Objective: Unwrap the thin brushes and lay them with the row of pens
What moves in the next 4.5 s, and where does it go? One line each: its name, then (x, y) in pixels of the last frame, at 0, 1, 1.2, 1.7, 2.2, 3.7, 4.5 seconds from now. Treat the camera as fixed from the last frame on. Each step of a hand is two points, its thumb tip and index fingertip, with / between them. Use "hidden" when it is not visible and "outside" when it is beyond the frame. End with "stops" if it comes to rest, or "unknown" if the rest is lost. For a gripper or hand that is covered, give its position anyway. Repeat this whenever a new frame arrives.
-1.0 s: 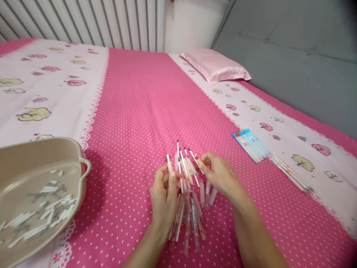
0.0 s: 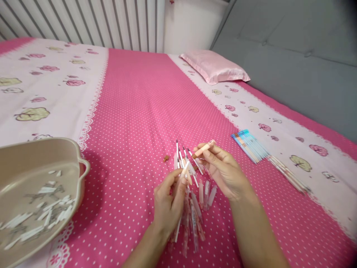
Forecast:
translucent pink pen barrel with white refill: (184, 171) (182, 174) (182, 174) (181, 170) (182, 171) (180, 180) (183, 177)
peach pen cap with brown end: (204, 149) (191, 156) (191, 156) (198, 146) (201, 154) (193, 162) (190, 159)
left hand: (185, 180)/(187, 171) (183, 179)/(187, 171) (183, 179)/(188, 173) (182, 179)/(185, 170) (183, 180)/(183, 169) (185, 182)/(187, 170) (183, 178)/(189, 179)
right hand: (204, 151)/(200, 146) (187, 164)/(182, 155) (188, 163)/(183, 154) (204, 149)/(197, 140) (208, 149)/(206, 148) (191, 162)/(188, 158) (188, 167)/(182, 158)

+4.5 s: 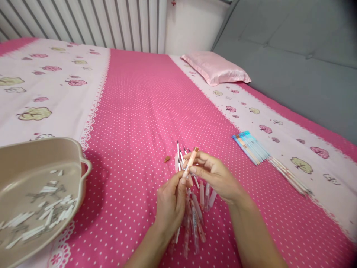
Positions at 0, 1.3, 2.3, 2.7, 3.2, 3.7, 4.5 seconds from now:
translucent pink pen barrel with white refill: (184, 178) (184, 179) (184, 180) (185, 183) (187, 191) (189, 196) (187, 196)
left hand: (184, 179)/(190, 179) (186, 180)/(190, 181) (185, 180)/(190, 178) (186, 180)/(191, 179) (187, 179)/(195, 188) (189, 181)/(197, 188) (193, 182)/(194, 187)
right hand: (190, 168)/(183, 159) (190, 167)/(183, 152) (188, 169)/(182, 155) (186, 169)/(182, 156) (187, 172)/(181, 159) (189, 175)/(178, 159) (186, 176)/(178, 163)

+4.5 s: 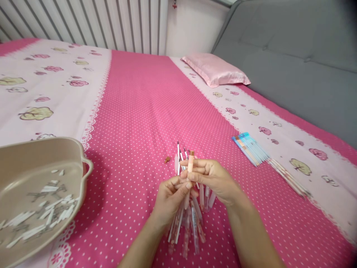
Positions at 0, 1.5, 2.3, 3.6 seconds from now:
translucent pink pen barrel with white refill: (187, 196) (184, 185) (175, 178) (178, 179)
peach pen cap with brown end: (190, 165) (173, 160) (187, 170) (190, 169)
small brown pen charm: (167, 159) hidden (218, 160) (201, 160)
left hand: (193, 182)/(194, 187) (181, 172)/(187, 175) (182, 180)/(183, 172) (184, 181)/(186, 174)
right hand: (187, 176)/(178, 164) (187, 160)/(184, 159) (217, 166)/(220, 155) (198, 168)/(203, 152)

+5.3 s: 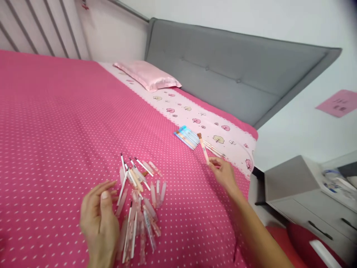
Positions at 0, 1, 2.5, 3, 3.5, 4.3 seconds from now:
translucent pink pen barrel with white refill: (207, 157) (185, 146) (184, 145) (186, 147) (186, 147) hidden
peach pen cap with brown end: (202, 144) (179, 139) (178, 139) (178, 139) (178, 140) hidden
small brown pen charm: (200, 136) (175, 134) (174, 135) (174, 135) (174, 136) hidden
right hand: (208, 162)/(206, 161) (188, 150)/(187, 150) (189, 149)/(188, 147) (193, 153)/(193, 150) (193, 153)/(192, 151) (159, 145)/(157, 142)

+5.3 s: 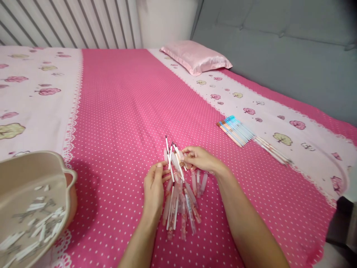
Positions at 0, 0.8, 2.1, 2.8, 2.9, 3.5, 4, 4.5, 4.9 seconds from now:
translucent pink pen barrel: (166, 156) (165, 155) (160, 159) (157, 159) (157, 159) (166, 160) (172, 163) (164, 160) (148, 161)
left hand: (162, 162)/(168, 163) (170, 166)/(169, 163) (165, 165)/(163, 161) (162, 165)/(161, 162) (162, 165)/(161, 162) (170, 168)/(165, 167) (171, 168)/(168, 165) (169, 168)/(168, 161) (154, 166)/(154, 162)
right hand: (182, 159)/(179, 157) (185, 155)/(184, 152) (179, 153)/(174, 148) (184, 161)/(182, 156) (183, 161)/(179, 154) (178, 169)/(174, 158) (180, 154)/(181, 146) (174, 155)/(173, 147) (176, 159)/(170, 152)

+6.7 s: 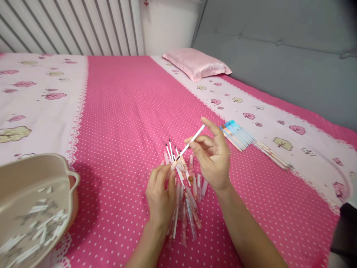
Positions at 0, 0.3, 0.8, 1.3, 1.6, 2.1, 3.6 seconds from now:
thin white pen refill with dark tip: (190, 141) (186, 144) (168, 157) (165, 155) (166, 155) (178, 157) (177, 161)
peach pen cap with brown end: (184, 165) (184, 165) (183, 162) (183, 160) (182, 158) (192, 139) (180, 149)
left hand: (173, 173)/(175, 164) (174, 173)/(176, 164) (171, 173)/(171, 166) (169, 172)/(166, 164) (171, 172)/(168, 164) (176, 175)/(175, 165) (176, 175)/(176, 165)
right hand: (193, 143)/(201, 119) (187, 146)/(191, 123) (175, 158)/(162, 147) (185, 163)/(183, 157) (185, 162)/(181, 152) (189, 145)/(188, 137) (179, 154)/(175, 149)

